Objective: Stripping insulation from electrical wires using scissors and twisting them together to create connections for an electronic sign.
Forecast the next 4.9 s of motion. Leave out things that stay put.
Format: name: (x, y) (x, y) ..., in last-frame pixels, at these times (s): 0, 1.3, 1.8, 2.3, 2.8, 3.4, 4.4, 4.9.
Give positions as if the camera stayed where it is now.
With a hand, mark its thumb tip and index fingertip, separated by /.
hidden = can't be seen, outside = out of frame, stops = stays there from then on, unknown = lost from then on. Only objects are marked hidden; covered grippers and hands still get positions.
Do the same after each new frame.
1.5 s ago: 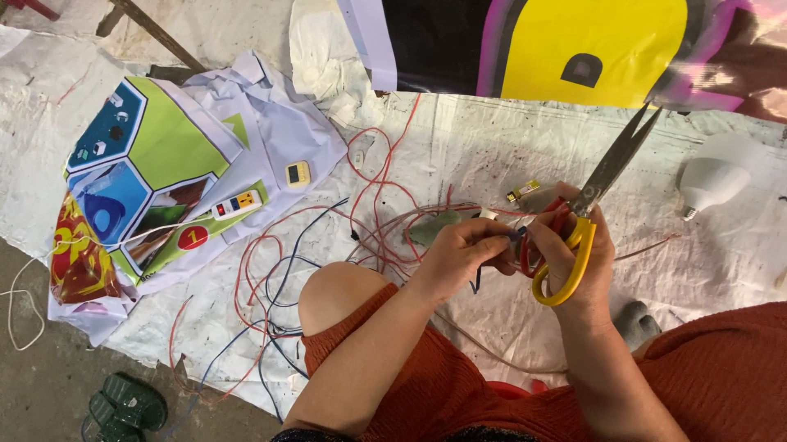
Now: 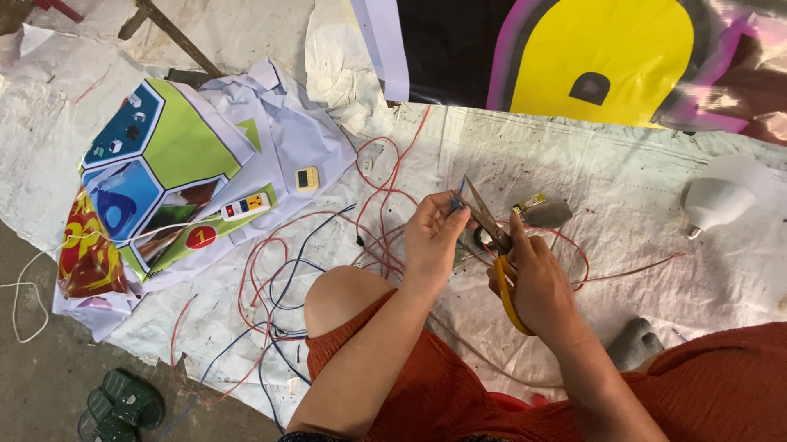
left hand: (463, 209)/(464, 198) (470, 207)/(465, 222) (472, 209)/(464, 225) (472, 207)/(464, 221) (470, 204)/(474, 208) (468, 204)/(471, 213) (469, 203)/(468, 201) (469, 203)/(467, 217)
right hand: (491, 276)/(515, 217) (496, 271)/(525, 215) (497, 268)/(526, 213) stops

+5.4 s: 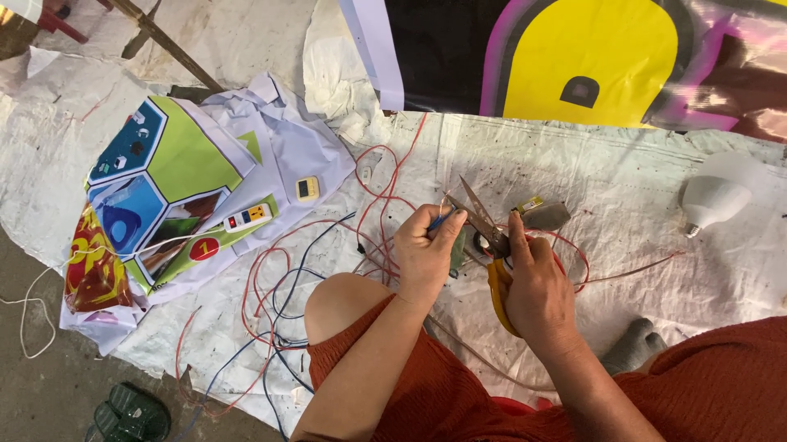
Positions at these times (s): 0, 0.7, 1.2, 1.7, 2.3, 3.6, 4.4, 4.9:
scissors with yellow and red handles: (498, 244) (495, 241) (492, 242) (492, 242) (505, 238) (499, 246) (501, 245) (519, 242)
short blue wire piece: (438, 221) (445, 204) (443, 208) (448, 216) (449, 212) (449, 217) (458, 226) (466, 228)
left hand: (461, 210)/(459, 223) (446, 205)/(451, 190) (452, 208)/(451, 187) (458, 213)/(457, 211) (457, 217)/(459, 207) (455, 217)/(455, 205) (461, 223)/(465, 210) (468, 231)/(475, 217)
right hand: (495, 268)/(517, 216) (494, 274)/(509, 214) (494, 277)/(500, 216) (494, 271)/(499, 217) (497, 263)/(511, 214) (498, 267)/(502, 217) (496, 266)/(502, 218) (508, 257)/(518, 216)

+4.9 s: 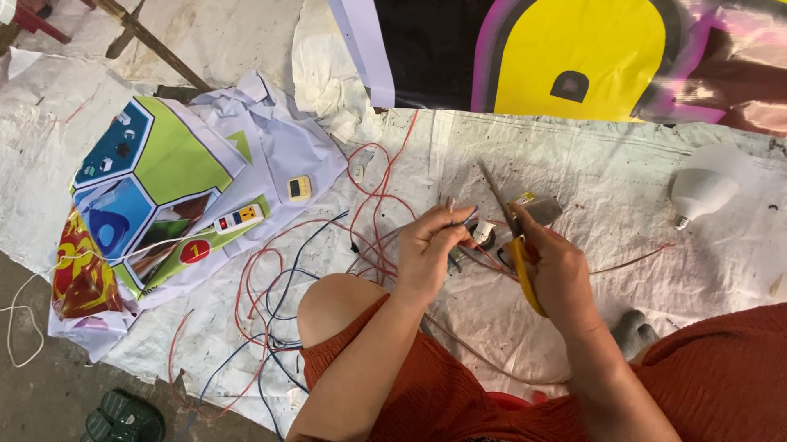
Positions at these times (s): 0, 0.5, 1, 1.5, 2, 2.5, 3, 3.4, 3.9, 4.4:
scissors with yellow and red handles: (516, 236) (503, 236) (501, 233) (497, 237) (499, 238) (499, 238) (501, 238) (522, 231) (495, 235) (494, 234)
short blue wire piece: (464, 222) (451, 214) (441, 206) (446, 216) (453, 220) (453, 222) (455, 218) (450, 218) (438, 207) (431, 211)
left hand: (466, 225)/(472, 211) (449, 216)/(452, 198) (440, 213)/(444, 196) (452, 218)/(455, 205) (456, 221)/(461, 208) (455, 223)/(462, 211) (451, 217)/(460, 204) (445, 218)/(459, 206) (443, 207)/(447, 188) (449, 206)/(454, 215)
right hand: (506, 251)/(515, 210) (493, 259)/(510, 204) (493, 257)/(506, 205) (492, 261)/(504, 208) (493, 259)/(504, 208) (494, 261)/(500, 213) (495, 261)/(501, 216) (505, 255)/(522, 218) (490, 261)/(498, 206) (488, 257)/(498, 204)

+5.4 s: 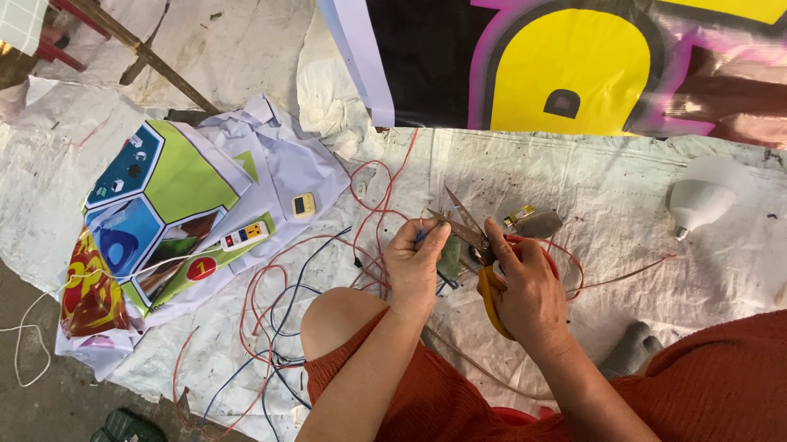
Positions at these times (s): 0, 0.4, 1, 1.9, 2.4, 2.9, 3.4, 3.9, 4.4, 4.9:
scissors with yellow and red handles: (489, 252) (509, 244) (531, 241) (577, 229) (550, 238) (540, 244) (508, 265) (529, 255) (534, 255) (523, 265)
short blue wire piece: (422, 235) (427, 234) (490, 256) (463, 259) (480, 262) (492, 263) (486, 265) (485, 262) stops
left hand: (444, 227)/(443, 227) (453, 228)/(448, 222) (494, 263)/(505, 257) (480, 257)/(486, 253) (493, 263)/(496, 256) (499, 263)/(503, 263) (492, 258)/(496, 259) (487, 248)/(492, 249) (491, 253)/(494, 253) (485, 251)/(485, 253)
right hand: (485, 273)/(491, 221) (494, 262)/(513, 217) (502, 263)/(530, 220) (544, 243)/(553, 216) (512, 267)/(535, 218) (509, 269)/(531, 223) (500, 261)/(516, 234) (503, 270)/(534, 228) (503, 271)/(535, 230) (502, 275)/(530, 236)

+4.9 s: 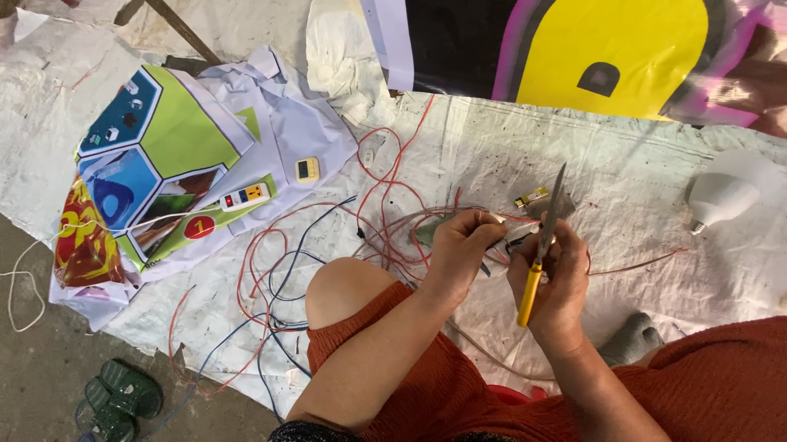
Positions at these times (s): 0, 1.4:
scissors with yellow and red handles: (544, 247) (526, 243)
short blue wire piece: (504, 236) (474, 205)
left hand: (504, 229)/(504, 231) (466, 205)/(475, 203)
right hand: (519, 254)/(555, 216) (519, 283)/(503, 221)

